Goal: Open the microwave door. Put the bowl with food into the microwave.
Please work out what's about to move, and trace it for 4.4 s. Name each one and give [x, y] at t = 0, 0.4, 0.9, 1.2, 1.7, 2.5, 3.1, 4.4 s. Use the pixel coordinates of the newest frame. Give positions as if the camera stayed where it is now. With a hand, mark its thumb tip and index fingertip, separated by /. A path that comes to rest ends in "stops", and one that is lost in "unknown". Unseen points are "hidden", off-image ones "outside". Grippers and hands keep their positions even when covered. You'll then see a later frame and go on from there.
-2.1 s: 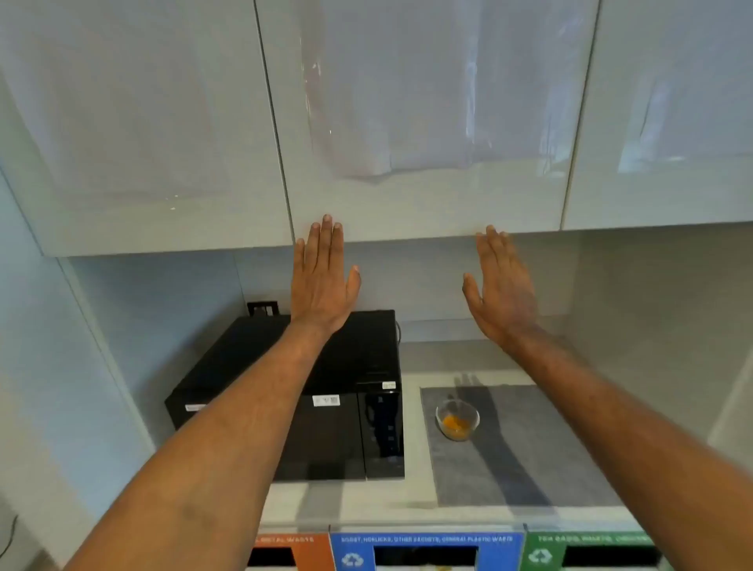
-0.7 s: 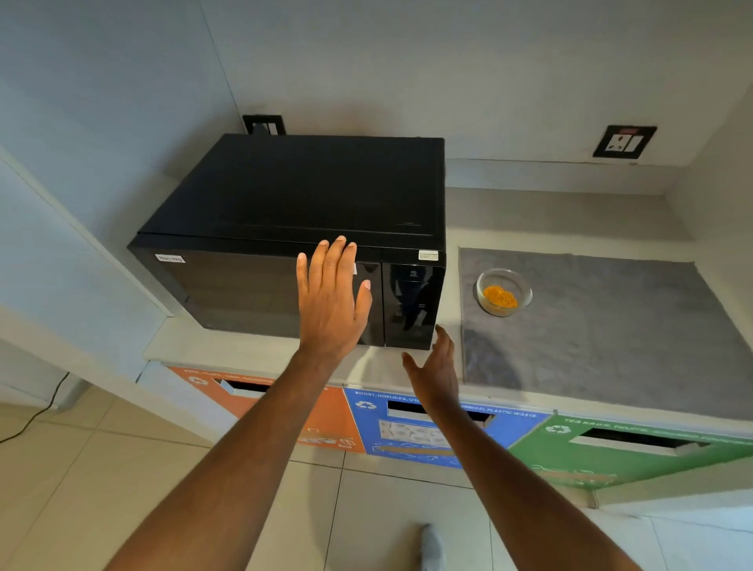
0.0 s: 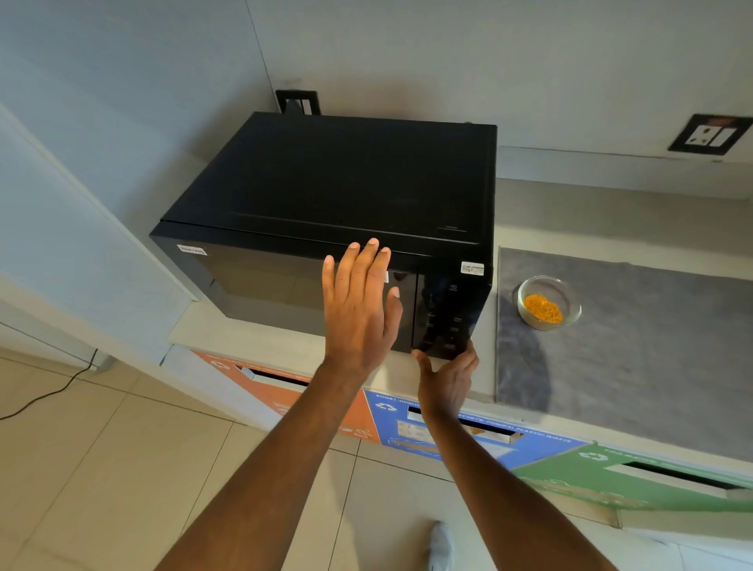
black microwave door: [289, 291] [289, 291] [283, 300] [264, 326] [227, 346] [205, 361] stops
left hand: [390, 284]/[380, 251] [391, 289]/[380, 255] [374, 311]/[374, 283] [328, 340]/[342, 341] [251, 390]/[214, 342] [255, 398]/[196, 342] [528, 362]/[515, 347] [534, 320]/[535, 300]
right hand: [416, 351]/[461, 340] [421, 352]/[462, 344] [420, 360]/[461, 341] [441, 347]/[484, 319] [435, 329]/[463, 280] [443, 339]/[481, 286] [568, 360]/[565, 354] [573, 328]/[572, 322]

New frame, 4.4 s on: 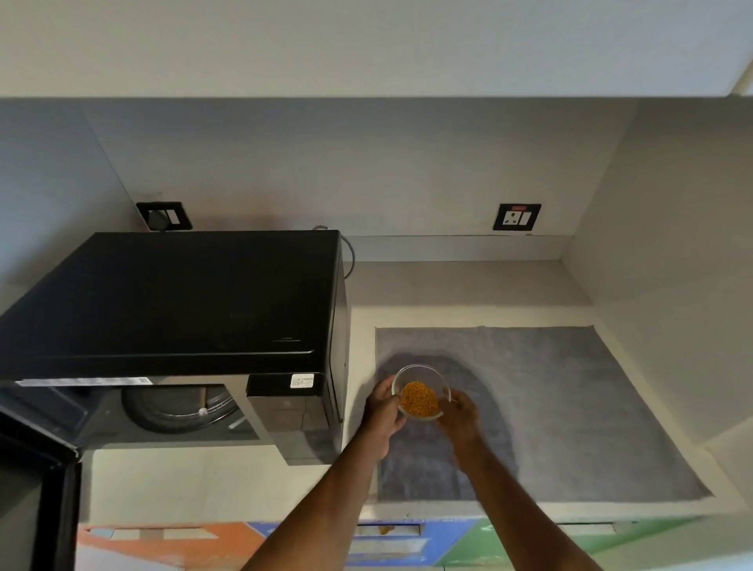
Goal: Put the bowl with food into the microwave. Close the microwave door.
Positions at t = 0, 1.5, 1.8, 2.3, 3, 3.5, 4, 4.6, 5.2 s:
black microwave door: [29, 494] [29, 494] [29, 494] [29, 494] [29, 494] [29, 494] [29, 494] [10, 566] [91, 474]
small glass bowl with orange food: [420, 393] [140, 476] [149, 425] [159, 398] [147, 399] [95, 437] stops
left hand: [400, 404]/[401, 382] [143, 460]/[141, 447] [151, 412]/[151, 399] [168, 389]/[163, 374] [164, 383]/[158, 375] [144, 461]/[132, 452] [113, 545]/[74, 503] outside [115, 529]/[98, 472]
right hand: [439, 403]/[437, 397] [200, 453]/[197, 449] [198, 403]/[207, 391] [205, 385]/[201, 381] [203, 369]/[200, 379] [196, 428]/[220, 407] [175, 506]/[200, 456] [210, 444]/[257, 392] [227, 441]/[254, 390]

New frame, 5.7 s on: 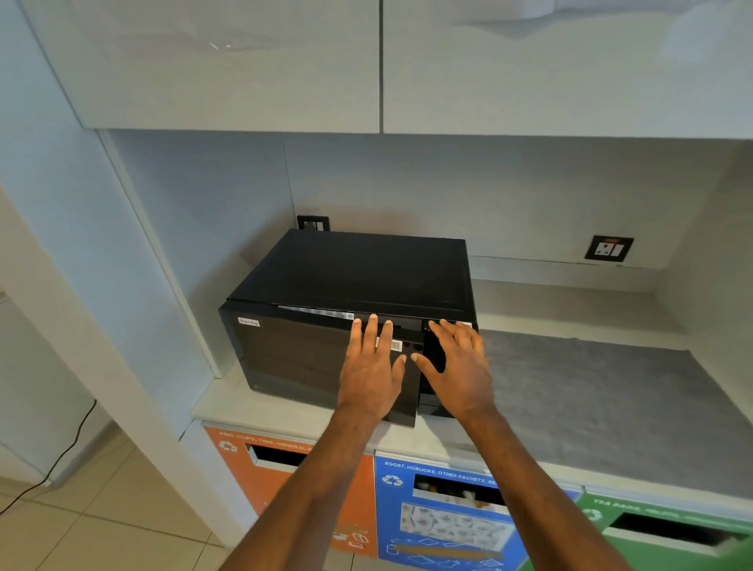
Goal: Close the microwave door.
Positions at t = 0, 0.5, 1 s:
right hand: [416, 353]/[437, 322] [424, 340]/[436, 322] [425, 338]/[437, 322]

